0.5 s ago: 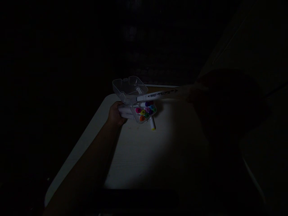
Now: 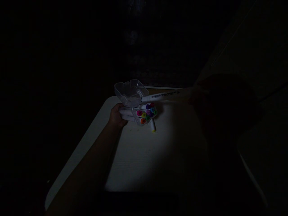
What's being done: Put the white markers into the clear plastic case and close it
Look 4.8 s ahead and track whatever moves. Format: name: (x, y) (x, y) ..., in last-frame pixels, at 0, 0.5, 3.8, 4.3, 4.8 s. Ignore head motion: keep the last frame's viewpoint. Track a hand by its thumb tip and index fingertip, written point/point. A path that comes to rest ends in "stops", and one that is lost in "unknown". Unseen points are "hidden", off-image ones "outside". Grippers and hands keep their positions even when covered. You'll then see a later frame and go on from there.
white marker with red cap: hidden (162, 102) hidden hidden (148, 101)
white marker with yellow cap: (153, 125) (153, 125) hidden hidden (163, 105)

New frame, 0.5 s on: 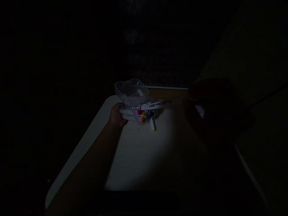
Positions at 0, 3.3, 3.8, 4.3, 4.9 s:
white marker with red cap: (161, 103) hidden hidden (148, 101) hidden
white marker with yellow cap: (153, 124) hidden hidden (162, 106) (152, 115)

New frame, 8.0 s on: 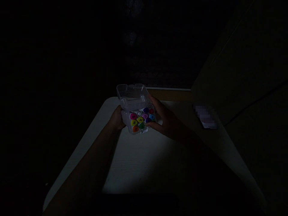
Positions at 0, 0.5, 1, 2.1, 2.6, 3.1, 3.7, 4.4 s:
clear plastic marker case: (137, 113) (138, 109) (143, 106) (151, 109) (151, 109) (152, 108) (150, 107) (150, 106)
bunch of white markers with colored caps: (140, 119) (141, 112) (146, 106) (152, 104) stops
right hand: (147, 123)/(145, 94) (145, 114)/(144, 100) (151, 105)/(155, 96) (153, 106)/(160, 86) (153, 108)/(162, 82) (152, 109)/(165, 75) (153, 110)/(167, 76) (153, 107)/(152, 93)

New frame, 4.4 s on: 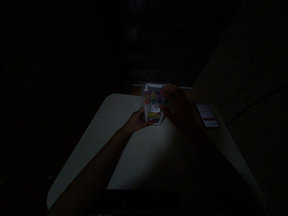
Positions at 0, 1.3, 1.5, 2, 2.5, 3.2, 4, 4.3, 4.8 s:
right hand: (159, 107)/(158, 93) (156, 107)/(155, 93) (157, 105)/(155, 93) (156, 105)/(155, 93) (157, 103)/(155, 94) (157, 101)/(156, 93) (151, 102)/(151, 91) (152, 101)/(150, 91) (151, 100)/(150, 92)

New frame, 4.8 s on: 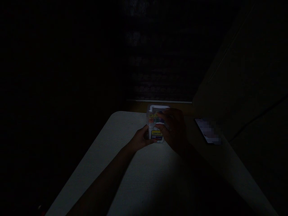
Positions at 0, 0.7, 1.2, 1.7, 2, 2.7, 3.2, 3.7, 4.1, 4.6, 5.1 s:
left hand: (158, 142)/(155, 129) (158, 141)/(155, 128) (158, 141)/(156, 128) (158, 141)/(155, 128) (158, 144)/(156, 129) (140, 123)/(149, 124) (125, 117)/(135, 118) (156, 139)/(155, 127) (158, 141)/(156, 130) stops
right hand: (157, 122)/(156, 116) (158, 121)/(155, 115) (159, 121)/(155, 116) (164, 125)/(158, 115) (167, 127)/(161, 124) (171, 128)/(171, 110) (175, 121)/(172, 107) (168, 128)/(160, 126) (162, 130)/(160, 126) (162, 133)/(162, 134) (167, 131)/(161, 127)

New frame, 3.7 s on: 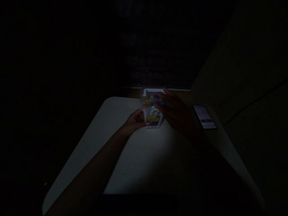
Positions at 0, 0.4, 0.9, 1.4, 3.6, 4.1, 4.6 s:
clear plastic marker case: (154, 109) (154, 109) (154, 109) (153, 109) (157, 116) (157, 116) (157, 114)
bunch of white markers with colored caps: (154, 105) (154, 105) (154, 105) (154, 105) (158, 112) (158, 111) (158, 109)
left hand: (150, 124)/(149, 112) (152, 126)/(150, 115) (152, 126)/(150, 115) (151, 127)/(149, 117) (153, 134)/(156, 119) (155, 130)/(146, 100) (163, 122)/(146, 89)
right hand: (163, 110)/(153, 108) (156, 113)/(153, 108) (155, 116)/(156, 117) (161, 113)/(155, 109) (171, 96)/(166, 96) unknown

